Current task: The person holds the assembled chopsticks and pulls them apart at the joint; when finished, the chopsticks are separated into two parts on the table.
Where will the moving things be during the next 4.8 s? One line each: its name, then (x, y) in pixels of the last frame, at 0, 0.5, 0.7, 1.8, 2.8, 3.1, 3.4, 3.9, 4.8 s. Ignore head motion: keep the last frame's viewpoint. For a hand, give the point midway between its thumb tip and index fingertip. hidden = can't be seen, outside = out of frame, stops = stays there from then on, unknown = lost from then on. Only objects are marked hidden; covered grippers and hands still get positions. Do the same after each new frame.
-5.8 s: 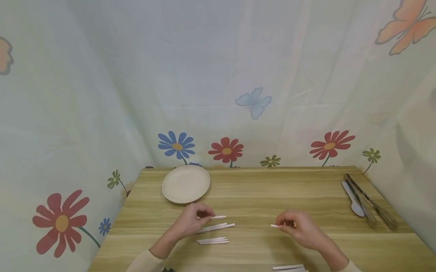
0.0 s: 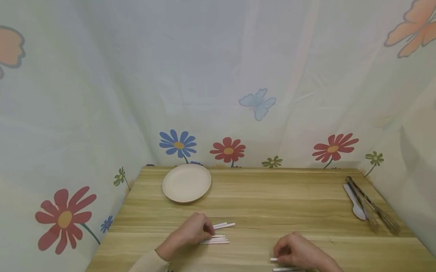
left hand: (208, 234) (208, 233) (208, 233) (208, 228) (208, 222) (208, 223) (208, 223) (207, 223) (206, 226)

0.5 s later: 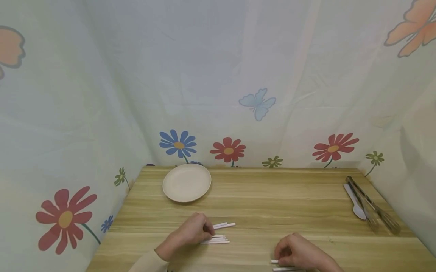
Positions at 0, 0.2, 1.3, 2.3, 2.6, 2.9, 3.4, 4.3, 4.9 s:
left hand: (208, 233) (208, 233) (208, 228) (208, 222) (208, 222) (208, 222) (207, 223) stops

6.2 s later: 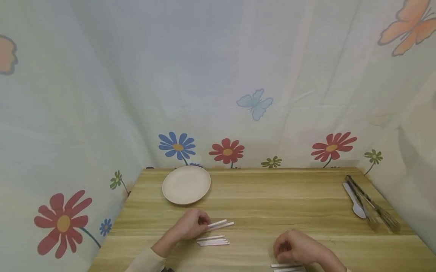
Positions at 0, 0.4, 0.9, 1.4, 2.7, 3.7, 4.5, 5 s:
white chopstick half, thick section: (215, 224) (217, 223) (219, 221) (223, 221) (234, 222) (245, 225) (264, 220) (275, 218)
white chopstick half, thin section: hidden hidden hidden (205, 225) (216, 223) (221, 224) (211, 220) (205, 217)
left hand: (206, 224) (207, 222) (209, 221) (213, 221) (222, 220) (229, 223) unknown
right hand: (271, 254) (268, 243) (263, 231) (258, 224) (248, 216) (242, 223) unknown

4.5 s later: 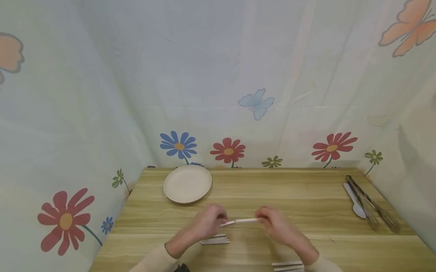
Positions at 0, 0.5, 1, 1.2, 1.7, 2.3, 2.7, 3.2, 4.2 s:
white chopstick half, thick section: (265, 219) (276, 217) (276, 220) (276, 223) (276, 228) (279, 235) (279, 239) (278, 242) (277, 247)
white chopstick half, thin section: (212, 218) (206, 215) (211, 215) (210, 216) (210, 218) (210, 221) (211, 224) (212, 226) (211, 229)

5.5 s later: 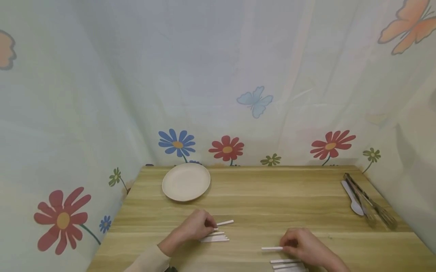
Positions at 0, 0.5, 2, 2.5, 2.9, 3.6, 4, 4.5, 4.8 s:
long assembled white chopstick: (217, 224) (217, 224) (217, 224) (217, 224) (217, 224) (217, 224) (209, 228) stops
left hand: (211, 226) (211, 227) (212, 230) (211, 229) (208, 226) (205, 224) stops

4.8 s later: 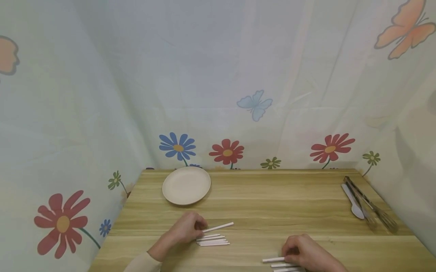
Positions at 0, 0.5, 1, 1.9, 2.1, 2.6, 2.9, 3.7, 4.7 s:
long assembled white chopstick: (209, 230) (209, 229) (209, 230) (210, 232) (210, 231) (210, 229) (210, 229) (215, 224) (225, 220)
left hand: (202, 228) (201, 228) (200, 228) (198, 230) (198, 229) (198, 227) (198, 227) (203, 222) (212, 217)
right hand: (276, 255) (277, 256) (277, 256) (277, 257) (278, 257) (277, 258) (278, 257) (271, 236) (257, 218)

